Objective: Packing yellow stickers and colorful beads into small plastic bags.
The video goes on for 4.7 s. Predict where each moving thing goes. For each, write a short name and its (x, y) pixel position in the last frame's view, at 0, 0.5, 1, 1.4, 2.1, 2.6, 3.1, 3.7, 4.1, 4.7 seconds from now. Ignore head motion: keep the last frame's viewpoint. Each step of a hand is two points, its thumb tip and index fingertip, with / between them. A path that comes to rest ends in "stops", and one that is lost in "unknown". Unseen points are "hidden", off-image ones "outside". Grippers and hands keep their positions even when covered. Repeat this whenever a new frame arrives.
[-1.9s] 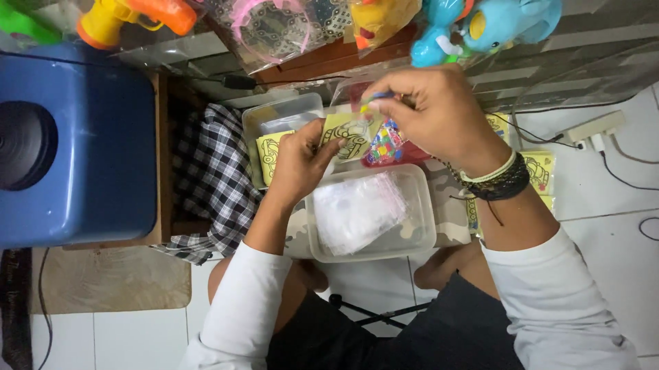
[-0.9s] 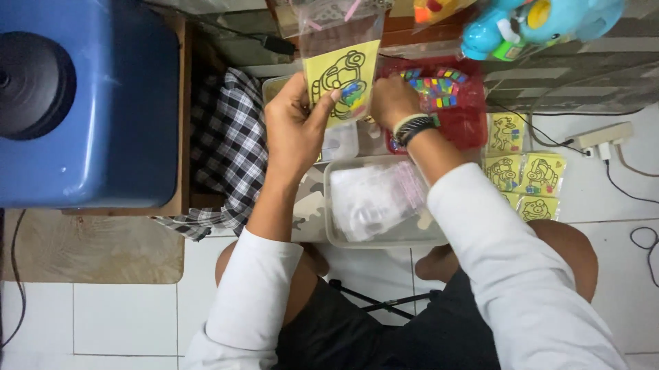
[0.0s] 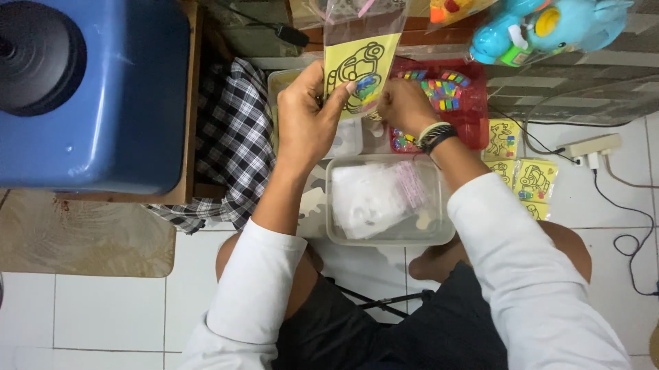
clear bag with yellow sticker: (359, 70) (380, 88) (406, 112) (407, 114) (409, 114) (410, 119) (400, 129) (420, 130) (412, 128) (402, 132)
strip of colorful beads: (364, 86) (389, 103) (416, 125) (417, 127) (422, 130) (431, 129) (413, 141) (439, 144) (428, 141) (415, 140)
wooden toothpick: hidden (485, 44) (467, 74) (461, 77) hidden hidden hidden hidden hidden hidden
left hand: (348, 88)/(347, 68) (372, 103)/(374, 85) (403, 124)/(404, 111) (402, 126)/(402, 117) (403, 124)/(409, 103) (406, 120)/(409, 97) (409, 99)/(417, 98) (402, 99)/(386, 41) (412, 117)/(422, 97) (400, 120)/(398, 104)
right hand: (387, 105)/(386, 108) (511, 35)/(535, 30) (481, 66)/(491, 60) (474, 69)/(487, 60) (458, 74)/(461, 64) (445, 98)/(448, 97) (436, 115)/(436, 108) (462, 98)/(458, 117) (462, 93)/(455, 99) (433, 123)/(430, 112)

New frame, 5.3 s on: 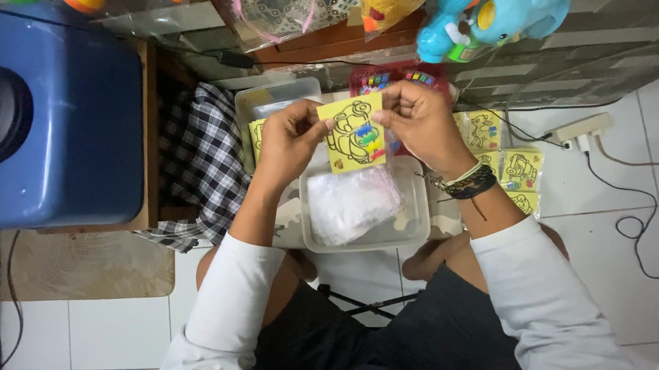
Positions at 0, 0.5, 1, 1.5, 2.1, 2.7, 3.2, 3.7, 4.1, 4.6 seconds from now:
clear bag with yellow sticker: (353, 133) (394, 128) (558, 117) (492, 142) (501, 126) (487, 121) stops
strip of colorful beads: (370, 140) (419, 138) (570, 131) (498, 148) hidden hidden hidden hidden hidden hidden
left hand: (330, 125)/(329, 120) (342, 129)/(342, 120) (330, 132)/(329, 125) (313, 130)/(312, 122) (302, 132)/(302, 126) (352, 194)/(351, 174) (348, 202)/(346, 179) (315, 163)/(310, 139) (348, 186)/(348, 160) (338, 183)/(342, 180)
right hand: (370, 115)/(374, 108) (427, 116)/(430, 112) (583, 116)/(589, 118) (513, 140)/(514, 150) (522, 127)/(515, 124) (547, 71)/(551, 69) (385, 178)/(383, 168) (379, 188)/(382, 168) (377, 183)/(377, 181) (385, 184)/(381, 165)

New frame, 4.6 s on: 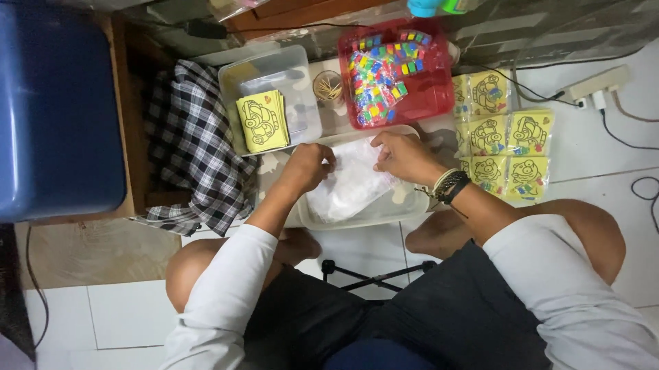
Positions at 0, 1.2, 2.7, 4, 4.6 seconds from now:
yellow car sticker: (263, 121) (263, 121) (303, 107) (349, 122) (390, 7)
small clear plastic bag: (355, 170) (262, 90) (187, 66) (330, 120) (307, 85)
left hand: (329, 170)/(332, 166) (243, 102)/(245, 92) (209, 90)/(207, 81) (329, 121)/(325, 118) (312, 116)/(314, 107)
right hand: (377, 169)/(373, 149) (308, 117)/(304, 108) (325, 90)/(325, 85) (357, 99)/(357, 102) (431, 8)/outside

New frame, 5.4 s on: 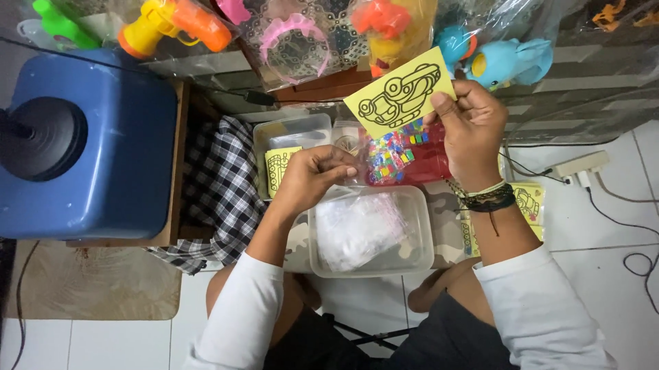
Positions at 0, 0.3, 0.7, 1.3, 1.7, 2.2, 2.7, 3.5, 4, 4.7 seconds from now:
yellow car sticker: (399, 94) (393, 106) (388, 118) (375, 135) (356, 167) (348, 161) (336, 150) (338, 152) (354, 159) (358, 162)
small clear plastic bag: (360, 150) (365, 151) (363, 154) (366, 156) (358, 159) (351, 148) (336, 141) (339, 140) (356, 149) (361, 153)
strip of colorful beads: hidden hidden hidden hidden hidden hidden hidden (419, 114) (407, 122) (385, 144)
left hand: (355, 174)/(356, 162) (356, 175)/(357, 163) (364, 176)/(366, 163) (360, 176)/(357, 167) (363, 175)/(358, 169) (348, 171)/(345, 160) (335, 158)/(332, 152) (336, 160)/(333, 156) (353, 168)/(350, 164) (352, 174)/(354, 170)
right hand: (434, 94)/(433, 95) (427, 100)/(428, 99) (418, 109)/(420, 109) (404, 118)/(402, 106) (372, 154)/(372, 143) (378, 138)/(380, 136) (399, 160)/(408, 146) (408, 122)/(406, 102) (391, 131)/(392, 107) (387, 142)/(381, 142)

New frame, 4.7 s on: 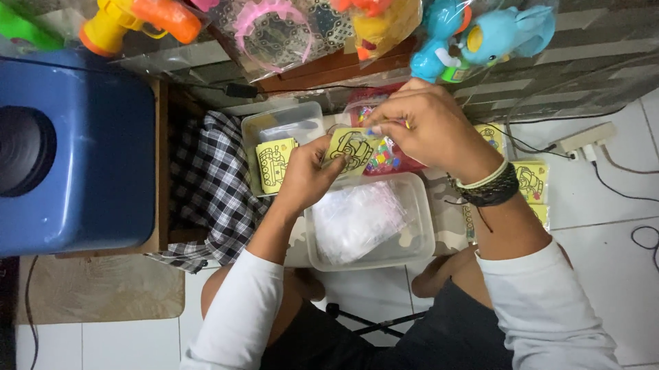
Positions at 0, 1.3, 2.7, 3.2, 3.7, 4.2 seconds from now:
yellow car sticker: (352, 150) (271, 113) (344, 141) (350, 143) (344, 148) (340, 152)
small clear plastic bag: (354, 141) (265, 102) (344, 131) (352, 135) (343, 138) (339, 144)
strip of colorful beads: (377, 129) (268, 114) (339, 141) (346, 145) (341, 144) hidden
left hand: (347, 163)/(348, 159) (274, 121)/(272, 114) (335, 153)/(337, 143) (344, 156)/(346, 147) (340, 156)/(343, 143) (327, 137)/(334, 132)
right hand: (379, 128)/(373, 128) (356, 133)/(355, 132) (367, 82)/(376, 76) (362, 110)/(362, 108) (357, 124)/(358, 117) (355, 127)/(353, 115)

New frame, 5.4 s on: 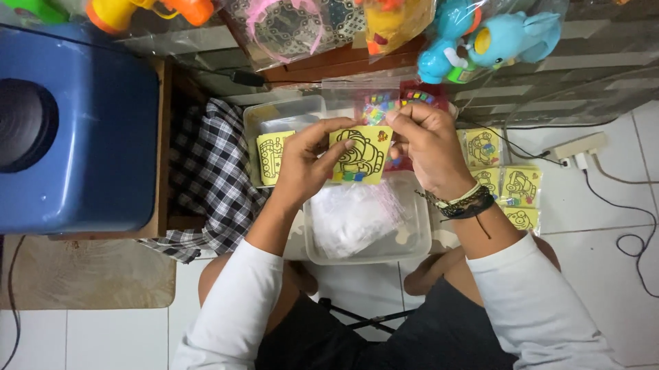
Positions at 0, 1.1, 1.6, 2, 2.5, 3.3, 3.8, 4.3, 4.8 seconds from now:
yellow car sticker: (359, 154) (356, 149) (355, 139) (452, 125) (538, 163) (503, 137) (503, 136) (503, 134) (504, 129)
small clear plastic bag: (359, 143) (356, 149) (355, 139) (452, 125) (538, 163) (503, 137) (503, 136) (503, 134) (504, 129)
strip of colorful beads: (353, 176) (348, 166) (348, 169) (442, 155) (520, 182) hidden hidden hidden (504, 143)
left hand: (355, 143)/(360, 122) (341, 134)/(340, 129) (336, 128)/(330, 127) (344, 134)/(342, 128) (313, 131)/(312, 131) (286, 138)/(285, 140) (282, 136)/(280, 137) (359, 192)/(357, 181) (356, 205)/(351, 184)
right hand: (388, 114)/(388, 123) (376, 134)/(376, 133) (372, 138)/(378, 128) (481, 120)/(486, 118) (557, 168)/(559, 164) (481, 139)/(478, 138) (481, 139)/(487, 141) (508, 117)/(505, 122) (405, 161)/(403, 152)

